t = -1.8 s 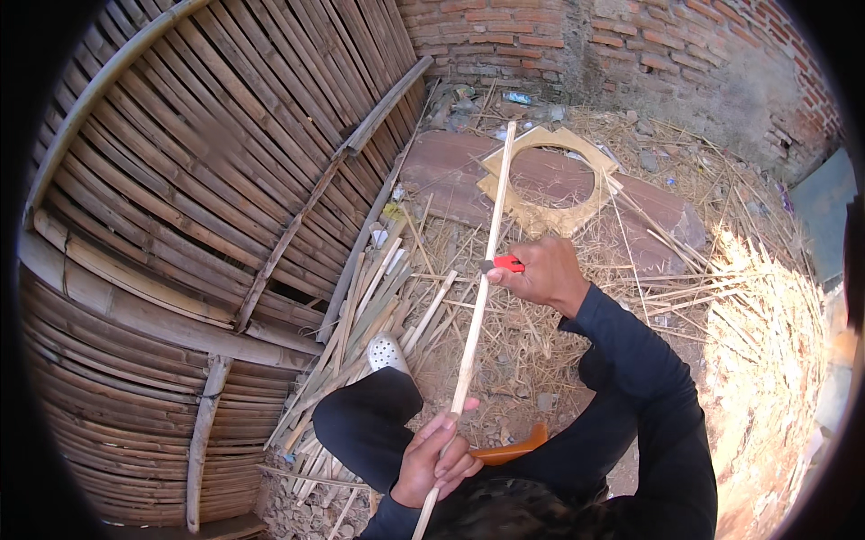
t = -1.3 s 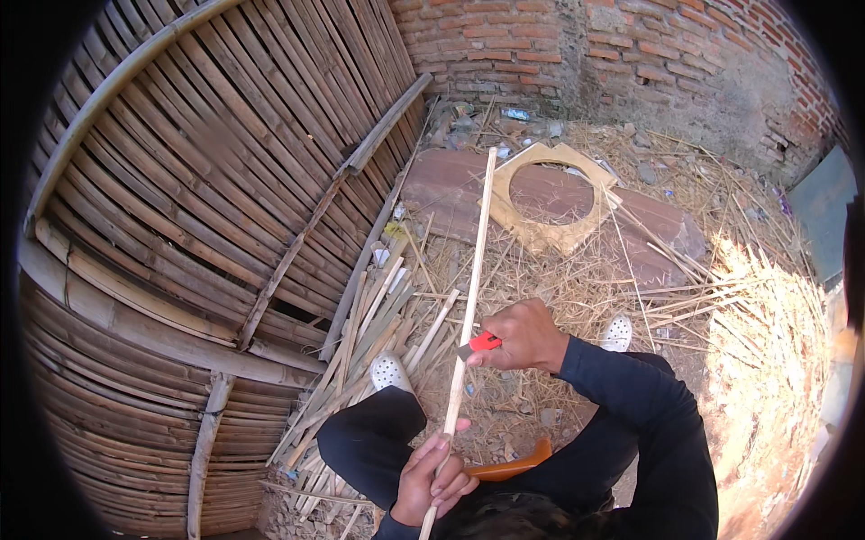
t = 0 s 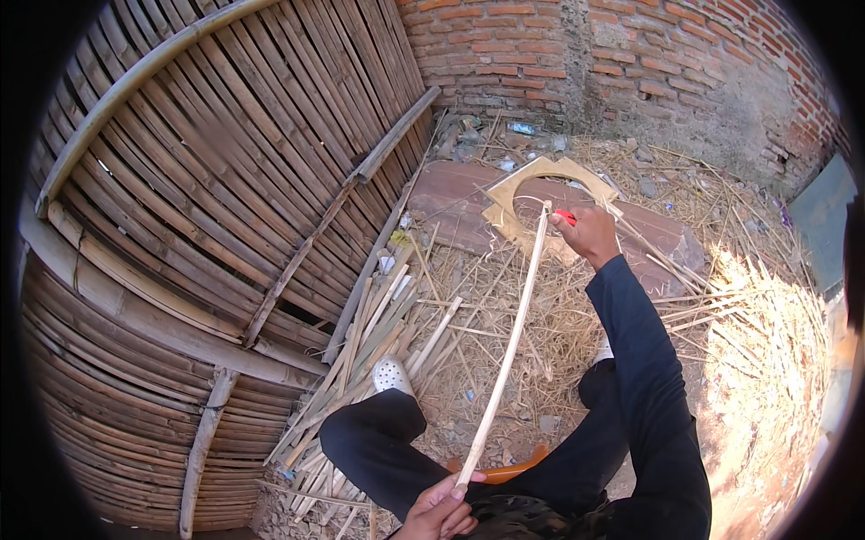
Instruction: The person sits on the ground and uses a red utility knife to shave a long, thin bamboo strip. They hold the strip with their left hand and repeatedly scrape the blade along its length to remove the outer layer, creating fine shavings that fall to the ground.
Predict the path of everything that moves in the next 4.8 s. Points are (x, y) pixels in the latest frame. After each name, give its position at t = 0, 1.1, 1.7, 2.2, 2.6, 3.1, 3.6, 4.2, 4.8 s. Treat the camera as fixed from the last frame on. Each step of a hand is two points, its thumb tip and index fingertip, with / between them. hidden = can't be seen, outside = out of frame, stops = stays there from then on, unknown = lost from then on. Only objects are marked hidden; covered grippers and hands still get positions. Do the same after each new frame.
long thin bamboo strip: (508, 362) (452, 338) (432, 329) (485, 358) (458, 413) (509, 356) (503, 315) (448, 233) (428, 221)
red utility knife: (569, 219) (476, 339) (463, 306) (551, 228) (549, 253) (557, 235) (540, 215) (470, 226) (451, 214)
left hand: (459, 487)/(481, 472) (434, 422)/(454, 409) (417, 413)/(436, 400) (443, 456)/(464, 447) (413, 528)/(433, 516) (464, 469)/(486, 456) (498, 345)/(512, 346) (454, 241)/(457, 245) (436, 234)/(435, 237)
right hand: (546, 221)/(568, 227) (457, 340)/(489, 323) (443, 315)/(477, 302) (530, 226)/(554, 234) (554, 238)/(572, 252) (535, 225)/(540, 252) (519, 204)/(522, 225) (453, 239)/(478, 229) (438, 215)/(463, 216)

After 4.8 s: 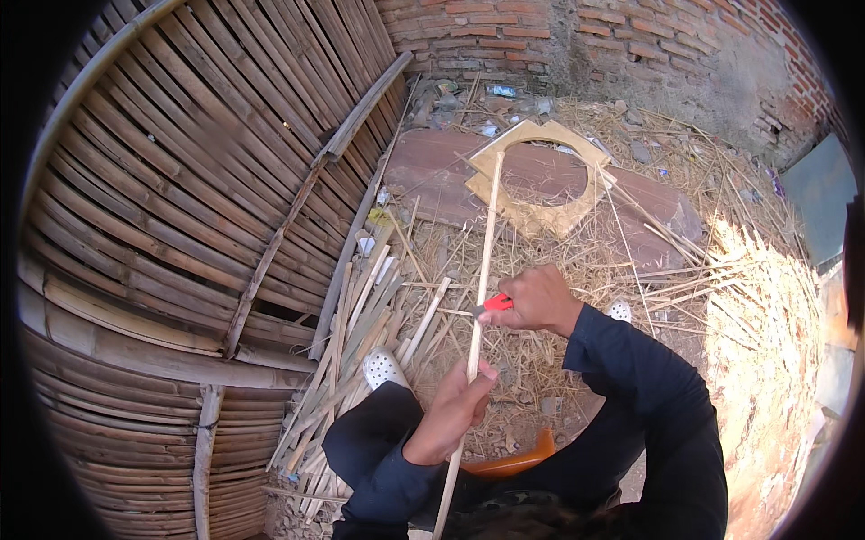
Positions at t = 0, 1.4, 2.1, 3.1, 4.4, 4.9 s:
long thin bamboo strip: (476, 343) (574, 469) (649, 497) (656, 527) outside outside
red utility knife: (503, 302) (705, 265) (711, 307) (669, 478) (671, 378) (640, 502)
left hand: (494, 374)/(491, 376) (534, 532)/outside outside outside outside outside
right hand: (483, 313)/(518, 297) (697, 227)/(691, 254) (704, 317)/(708, 305) (654, 504)/(677, 457) (679, 371)/(690, 354) (629, 523)/(642, 483)

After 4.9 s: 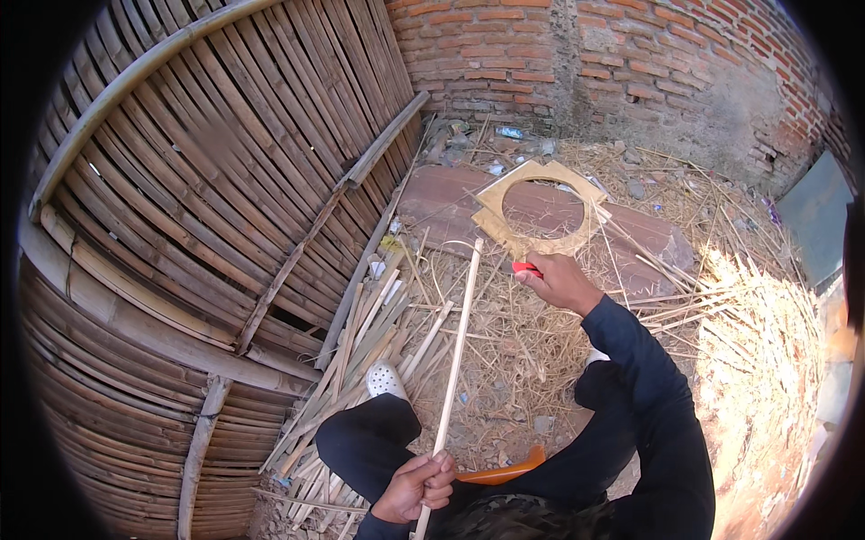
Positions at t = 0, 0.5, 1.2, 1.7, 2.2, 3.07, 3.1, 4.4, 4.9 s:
long thin bamboo strip: (453, 382) (518, 356) (570, 310) (537, 346) (449, 380) (524, 379) (584, 395) (490, 351) (497, 337)
red utility knife: (531, 270) (551, 252) (598, 225) (571, 242) (539, 239) (566, 214) (566, 214) (562, 237) (549, 231)
left hand: (443, 453)/(446, 467) (512, 426)/(509, 436) (567, 374)/(570, 389) (527, 410)/(528, 425) (440, 455)/(440, 471) (503, 479)/(496, 497) (505, 489)/(498, 506) (479, 410)/(480, 430) (484, 406)/(482, 430)
right hand: (521, 270)/(536, 269) (544, 247)/(560, 245) (591, 229)/(602, 231) (560, 249)/(576, 242) (530, 247)/(551, 245) (564, 231)/(578, 230) (590, 206)/(600, 216) (554, 236)/(563, 236) (553, 242)/(545, 226)

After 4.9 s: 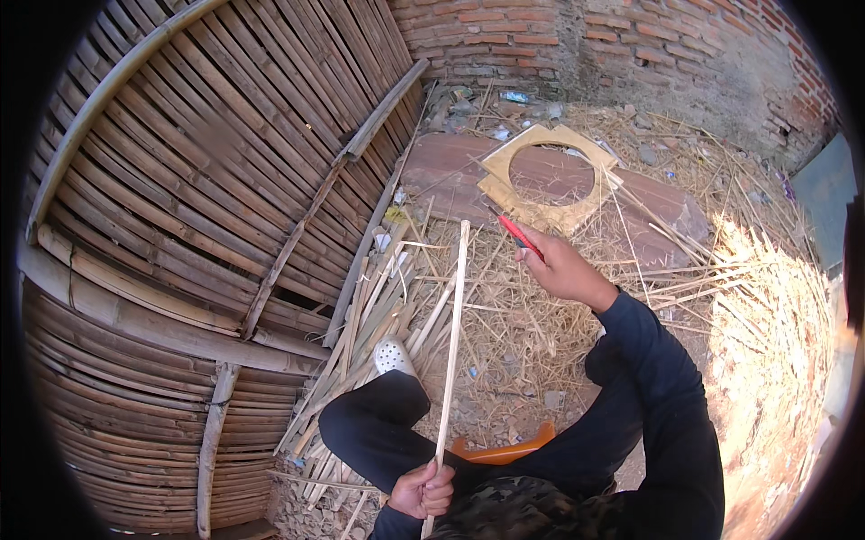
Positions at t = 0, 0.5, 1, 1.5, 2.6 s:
long thin bamboo strip: (450, 375) (436, 388) (419, 386) (446, 380) (540, 345)
red utility knife: (519, 236) (495, 251) (489, 277) (492, 260) (575, 232)
left hand: (429, 459)/(426, 486) (416, 470)/(413, 497) (403, 465)/(400, 490) (424, 459)/(421, 484) (510, 422)/(512, 445)
right hand: (524, 252)/(514, 229) (504, 265)/(498, 268) (492, 280)/(476, 273) (474, 275)/(500, 259) (554, 232)/(556, 235)

